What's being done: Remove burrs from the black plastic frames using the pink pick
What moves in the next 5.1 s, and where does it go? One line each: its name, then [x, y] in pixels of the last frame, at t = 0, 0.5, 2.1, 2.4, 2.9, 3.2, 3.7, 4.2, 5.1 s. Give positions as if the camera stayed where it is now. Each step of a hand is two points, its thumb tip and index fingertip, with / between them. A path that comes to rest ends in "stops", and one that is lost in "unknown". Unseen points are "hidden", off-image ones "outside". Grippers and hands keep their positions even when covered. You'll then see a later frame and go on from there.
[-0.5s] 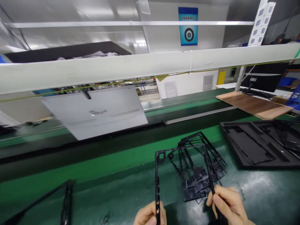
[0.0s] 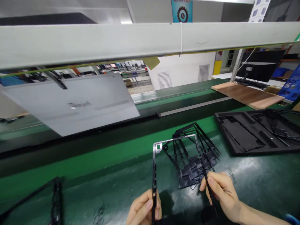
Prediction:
black plastic frame: [182, 186] [185, 191] [175, 214] [172, 211] outside outside outside outside outside
right hand: [208, 179]/[201, 194] [205, 172]/[199, 190] [195, 190]/[193, 207] [195, 192]/[193, 208] unknown

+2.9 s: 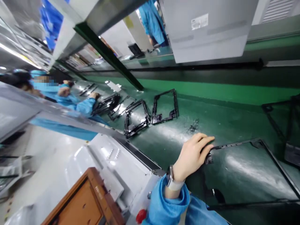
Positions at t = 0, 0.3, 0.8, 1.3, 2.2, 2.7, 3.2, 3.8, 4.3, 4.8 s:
pink pick with metal tip: hidden hidden [212, 151] [208, 152] [213, 176] [211, 194] [209, 193] [210, 195] stops
black plastic frame: [248, 175] [235, 173] [231, 162] [234, 166] [239, 173] stops
left hand: [213, 146]/[217, 143] [197, 166]/[191, 150] [199, 169]/[194, 155] [200, 182]/[195, 161] [216, 215]/[196, 168] [212, 208]/[197, 167] [214, 208]/[203, 172] [218, 211]/[204, 172] [216, 209]/[204, 173] [214, 206]/[204, 171]

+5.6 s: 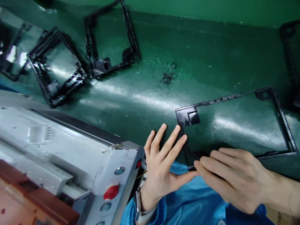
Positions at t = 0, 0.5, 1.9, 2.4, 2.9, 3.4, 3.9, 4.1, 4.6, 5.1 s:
pink pick with metal tip: [193, 167] [238, 145] [203, 133] [202, 134] [202, 134] [202, 133] [202, 134] [207, 130] [212, 128] [206, 123]
black plastic frame: [234, 129] [251, 152] [235, 126] [236, 127] [236, 126] [236, 125] [236, 125] [235, 124] stops
left hand: [198, 166]/[186, 136] [187, 160]/[185, 143] [189, 140]/[194, 143] [189, 140]/[195, 143] [189, 141]/[194, 143] [189, 140]/[194, 143] [189, 140]/[193, 143] [189, 141]/[197, 135] [188, 140]/[200, 131] [191, 135]/[202, 136]
right hand: [211, 176]/[205, 179] [243, 143]/[239, 150] [230, 140]/[207, 135] [230, 144]/[205, 133] [226, 144]/[205, 134] [226, 143]/[207, 135] [224, 141]/[205, 136] [223, 136]/[209, 134] [227, 132]/[212, 130] [220, 128]/[207, 127]

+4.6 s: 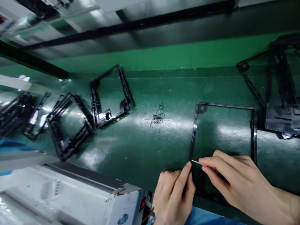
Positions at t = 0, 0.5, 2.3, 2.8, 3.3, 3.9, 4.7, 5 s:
pink pick with metal tip: [200, 163] [195, 156] [194, 156] [194, 156] [194, 156] [194, 159] [195, 162] [207, 161]
left hand: [184, 173]/[192, 165] [185, 169]/[193, 171] [185, 169]/[190, 163] [186, 168]/[190, 163] [186, 168]/[190, 164] stops
right hand: [211, 167]/[201, 164] [207, 160]/[197, 159] [211, 160]/[202, 168] unknown

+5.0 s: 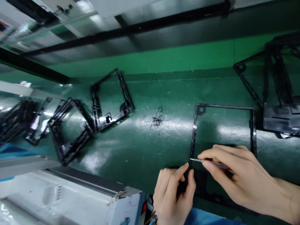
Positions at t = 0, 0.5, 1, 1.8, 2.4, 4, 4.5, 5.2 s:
pink pick with metal tip: [206, 162] hidden hidden hidden outside hidden hidden outside
black plastic frame: [224, 153] [221, 152] [61, 62] [103, 102] stops
black plastic frame: [282, 89] hidden hidden outside outside [261, 147] [259, 157] [253, 155]
left hand: [186, 170]/[190, 166] [235, 219]/[225, 194] [119, 137]/[133, 122] [232, 107]/[218, 102] [292, 132]/[249, 135] [251, 109]/[235, 97] [226, 118]/[225, 114] [207, 111]/[211, 111]

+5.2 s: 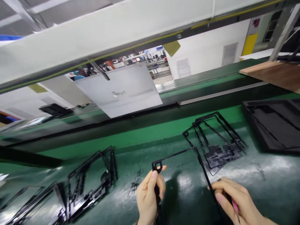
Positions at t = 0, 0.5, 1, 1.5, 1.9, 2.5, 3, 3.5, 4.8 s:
pink pick with metal tip: [235, 207] [231, 199] [231, 196] [233, 193] [231, 187] [245, 165] [255, 182] [253, 187] [254, 191]
black plastic frame: [185, 194] [184, 196] [185, 199] [187, 202] [187, 198] [210, 200] [219, 210] [227, 208] [223, 199]
left hand: [154, 172]/[164, 169] [156, 168]/[163, 180] [157, 166]/[163, 177] [159, 166]/[165, 173] [156, 166]/[160, 171] [215, 173]/[213, 170] [201, 164]/[198, 177] [211, 158]/[207, 174] [213, 160]/[211, 172]
right hand: [219, 193]/[213, 191] [213, 194]/[207, 193] [213, 191]/[205, 187] [212, 191]/[204, 183] [212, 187]/[205, 175] [229, 164]/[216, 172] [233, 178]/[215, 182] [231, 185]/[208, 173] [231, 186]/[211, 179]

